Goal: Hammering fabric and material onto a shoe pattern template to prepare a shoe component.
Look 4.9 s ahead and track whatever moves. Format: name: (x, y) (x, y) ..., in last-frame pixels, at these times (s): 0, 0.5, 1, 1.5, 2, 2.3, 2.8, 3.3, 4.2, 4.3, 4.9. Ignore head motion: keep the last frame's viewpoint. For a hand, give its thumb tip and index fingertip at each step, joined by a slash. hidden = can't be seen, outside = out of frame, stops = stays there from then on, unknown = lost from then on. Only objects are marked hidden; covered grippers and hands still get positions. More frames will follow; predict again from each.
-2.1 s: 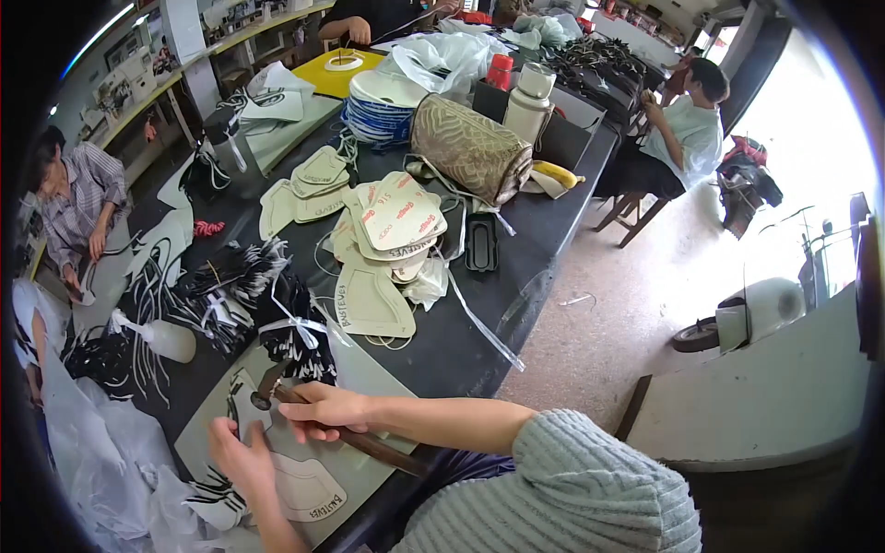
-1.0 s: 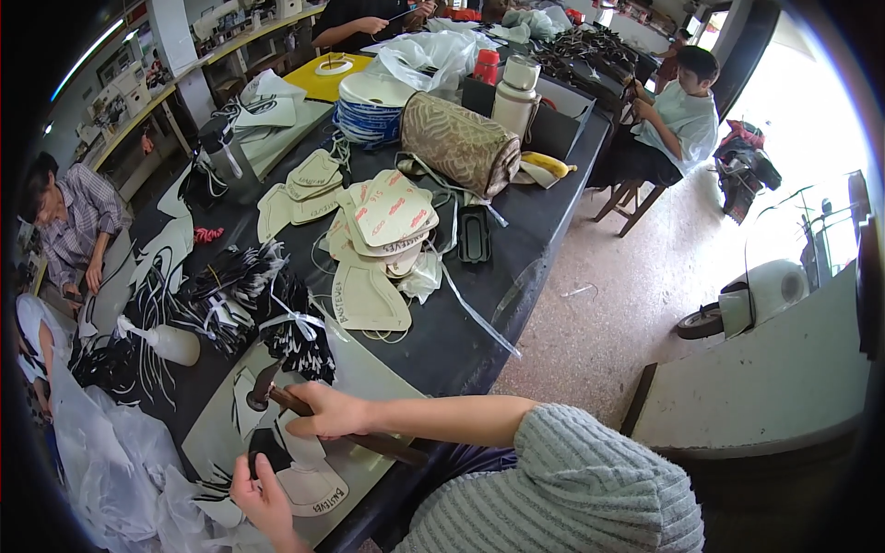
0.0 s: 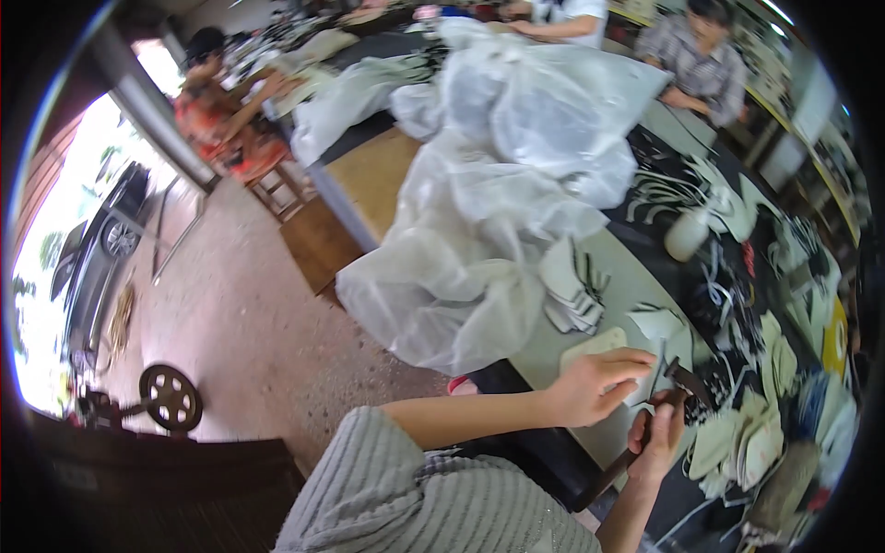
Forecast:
hammer with wooden handle: (669, 402) (647, 424) (576, 443) (591, 455) (590, 455) (586, 452) (580, 442) (582, 443) (632, 430) (641, 419) (635, 415)
cream shoe pattern template with lettering: (592, 354) (592, 354) (592, 354) (592, 354) (592, 354) (592, 354) (592, 354) (592, 354) (589, 395) (595, 400) (592, 406)
white fabric piece with black trim: (655, 325) (599, 377) (562, 329) (590, 374) (589, 374) (587, 374) (593, 376) (588, 373) (583, 394) (585, 402) (589, 408)
left hand: (628, 386)/(646, 360) (598, 392)/(593, 387) (566, 338)/(565, 331) (584, 388)/(580, 382) (586, 382)/(583, 375) (584, 380)/(578, 370) (587, 374)/(572, 363) (579, 362)/(564, 355) (570, 394)/(550, 391) (570, 402)/(551, 398) (590, 401)/(595, 399)
right hand: (663, 404)/(656, 400) (626, 431)/(633, 425) (589, 450)/(591, 444) (601, 455)/(604, 453) (602, 454)/(603, 453) (598, 454)/(600, 451) (595, 444)/(596, 440) (597, 447)/(599, 442) (617, 442)/(619, 427) (622, 424)/(619, 416) (626, 414)/(615, 411)

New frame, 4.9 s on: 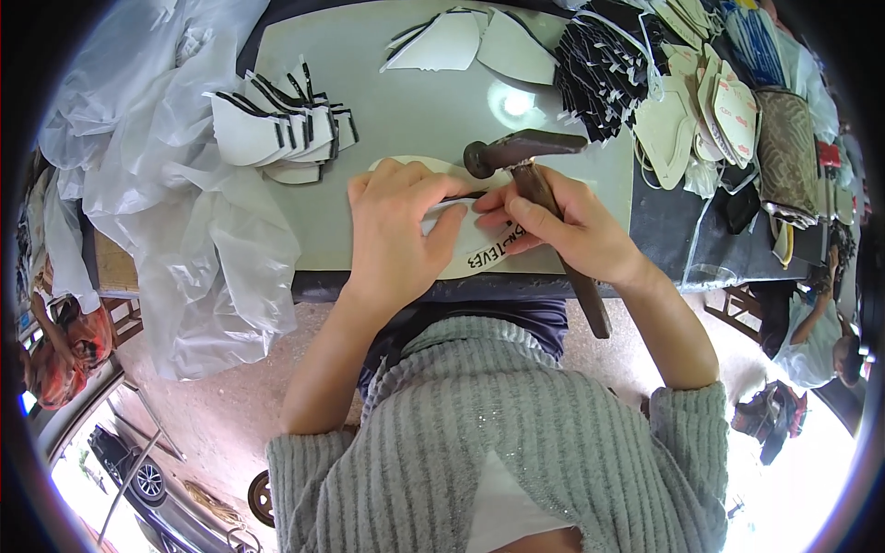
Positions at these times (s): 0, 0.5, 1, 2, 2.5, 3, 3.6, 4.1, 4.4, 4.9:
hammer with wooden handle: (534, 184) (544, 207) (546, 183) (519, 207) (524, 210) (508, 212) (525, 195) (500, 206) (503, 205) (488, 209)
white fabric piece with black trim: (459, 221) (473, 226) (477, 226) (468, 232) (460, 230) (457, 234) (463, 224) (457, 230) (452, 229) (448, 233)
left hand: (455, 210)/(457, 202) (455, 218)/(471, 210) (455, 231)/(468, 212) (443, 229)/(459, 210) (430, 215)/(445, 202) (427, 221)/(447, 204) (423, 228)/(438, 202) (423, 222)/(437, 201) (412, 230)/(426, 204) (416, 226)/(424, 201)
right hand: (515, 196)/(500, 195) (533, 220)/(572, 223) (530, 211)/(573, 212) (516, 214)/(557, 214) (514, 224)/(553, 221) (503, 217)/(542, 213) (517, 210)/(554, 207) (493, 218)/(532, 214) (491, 220)/(532, 214) (482, 223)/(522, 215)

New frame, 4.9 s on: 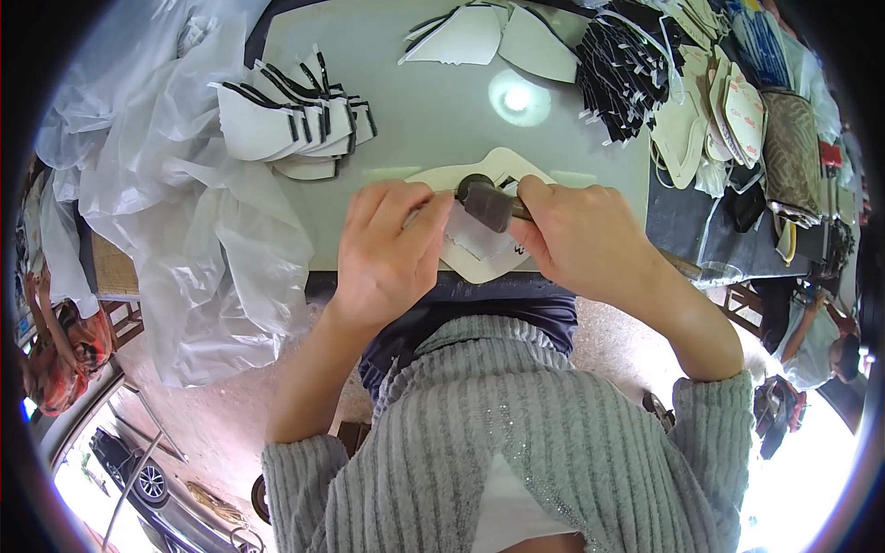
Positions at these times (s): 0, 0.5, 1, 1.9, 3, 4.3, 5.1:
hammer with wooden handle: (509, 207) (507, 200) (500, 204) (489, 196) (473, 199) (467, 166) (557, 166)
white fabric piece with black trim: (469, 232) (470, 231) (467, 231) (466, 228) (467, 233) (388, 177) (282, 109)
left hand: (434, 225)/(444, 199) (435, 229)/(436, 206) (430, 228)/(431, 207) (426, 234)/(428, 211) (436, 229)/(407, 210) (420, 210)/(405, 194) (303, 72)/(252, 46)
right hand: (504, 222)/(543, 214) (496, 215)/(539, 208) (495, 218)/(534, 209) (481, 215)/(526, 207) (476, 217)/(512, 200) (466, 167)/(462, 193) (545, 160)/(533, 191)

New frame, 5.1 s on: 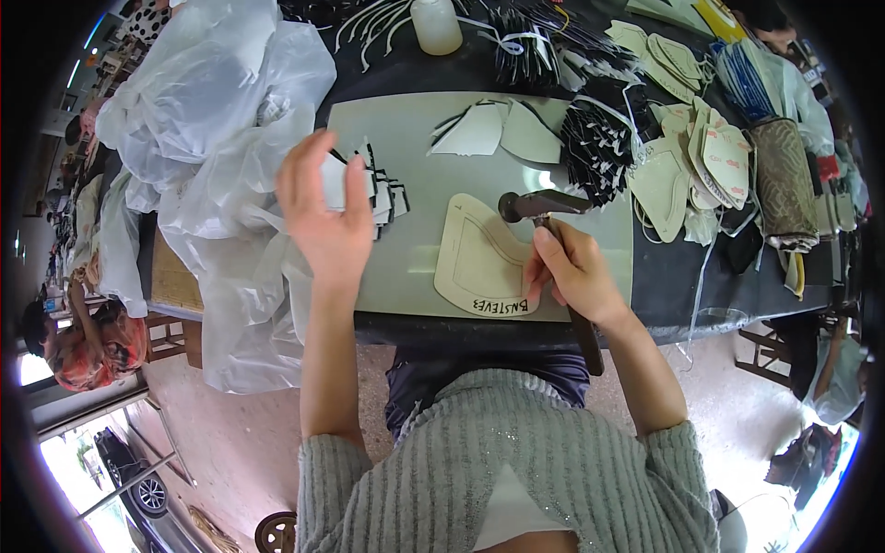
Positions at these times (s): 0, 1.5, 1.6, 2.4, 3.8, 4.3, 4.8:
hammer with wooden handle: (548, 234) (577, 221) (573, 221) (570, 224) (544, 235) (547, 213) (551, 215)
cream shoe pattern template with lettering: (483, 261) (495, 249) (491, 250) (496, 238) (489, 238) (491, 249) (488, 257)
white fabric piece with black trim: (530, 135) (511, 186) (507, 186) (464, 216) (470, 230) (444, 214) (480, 254)
left hand: (358, 158)/(323, 136) (494, 207)/(488, 172) (493, 194)/(484, 155) (464, 219)/(465, 213) (469, 243)/(461, 236) (445, 226)/(437, 220) (481, 267)/(474, 257)
right hand: (536, 229)/(531, 256) (542, 227)/(548, 233) (544, 226)/(549, 233) (546, 239)/(552, 233) (524, 238)/(525, 248) (529, 231)/(538, 245) (531, 232)/(540, 249)

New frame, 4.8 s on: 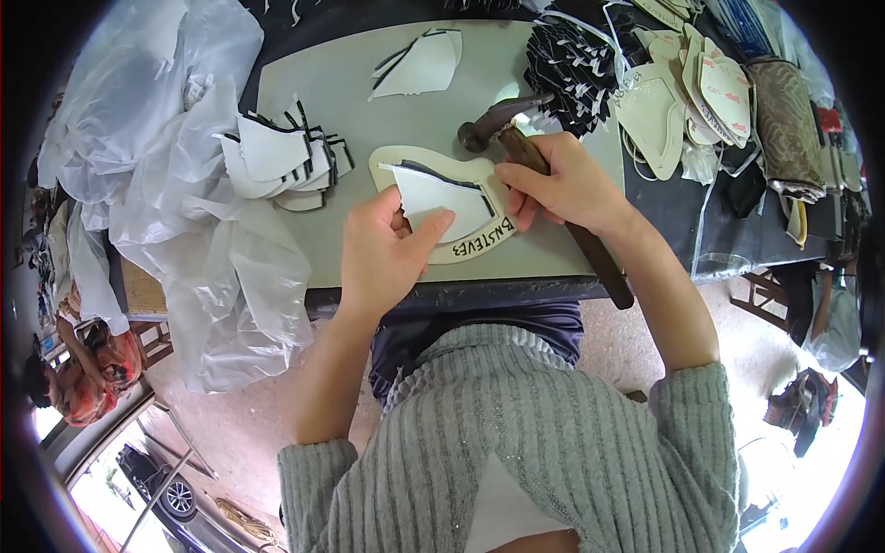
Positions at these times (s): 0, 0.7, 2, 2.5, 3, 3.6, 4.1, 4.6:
hammer with wooden handle: (523, 149) (519, 151) (509, 163) (524, 200) (533, 193) (523, 210) (514, 208) (508, 209)
cream shoe pattern template with lettering: (451, 205) (449, 206) (449, 223) (447, 225) (454, 224) stops
white fabric piece with black trim: (442, 202) (445, 206) (453, 224) (465, 229) (476, 229) (470, 232) stops
left hand: (444, 217)/(436, 206) (448, 217)/(442, 211) (430, 232)/(429, 191) (448, 216)/(448, 198) (452, 234)/(464, 216) (444, 227)/(455, 210) (432, 237)/(445, 215) (441, 223)/(450, 203)
right hand: (500, 170)/(513, 189) (498, 175)/(509, 188) (501, 195)/(519, 179) (522, 221)/(551, 219) (528, 218)/(558, 217) (521, 228)/(555, 222) (505, 227)/(539, 218) (508, 227)/(539, 218)

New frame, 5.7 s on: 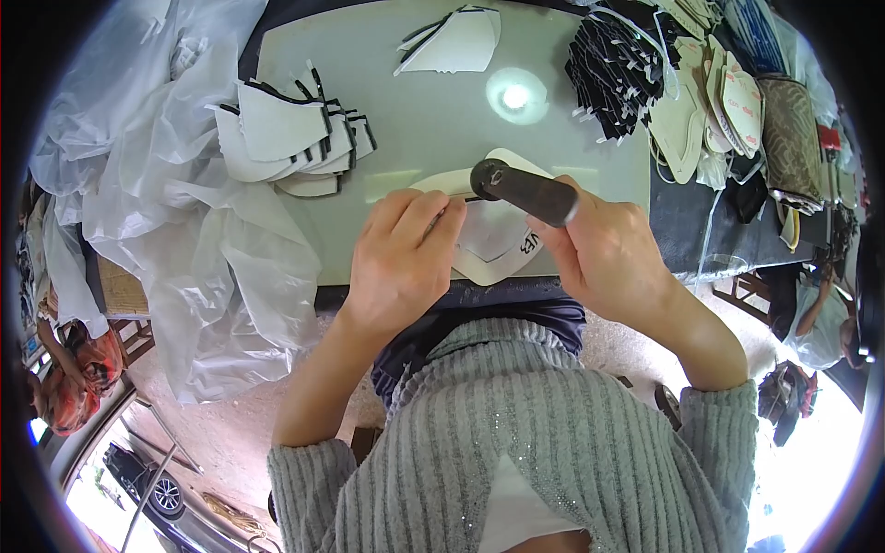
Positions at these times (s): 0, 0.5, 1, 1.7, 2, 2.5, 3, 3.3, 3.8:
hammer with wooden handle: (539, 198) (518, 203) (505, 203) (496, 205) (500, 199) (501, 193) (501, 188) (490, 201) (480, 194)
left hand: (445, 230)/(459, 205) (435, 228)/(447, 209) (435, 229)/(443, 210) (438, 233)/(441, 210) (430, 234)/(429, 209) (435, 209)/(427, 199) (435, 231)/(437, 214) (437, 230)/(436, 213) (437, 230)/(422, 221)
right hand: (528, 225)/(559, 218) (521, 226)/(552, 218) (508, 226)/(541, 215) (498, 226)/(531, 216) (503, 222)/(532, 212) (501, 218)/(531, 211) (503, 220)/(535, 210) (490, 226)/(525, 218) (484, 219)/(517, 203)

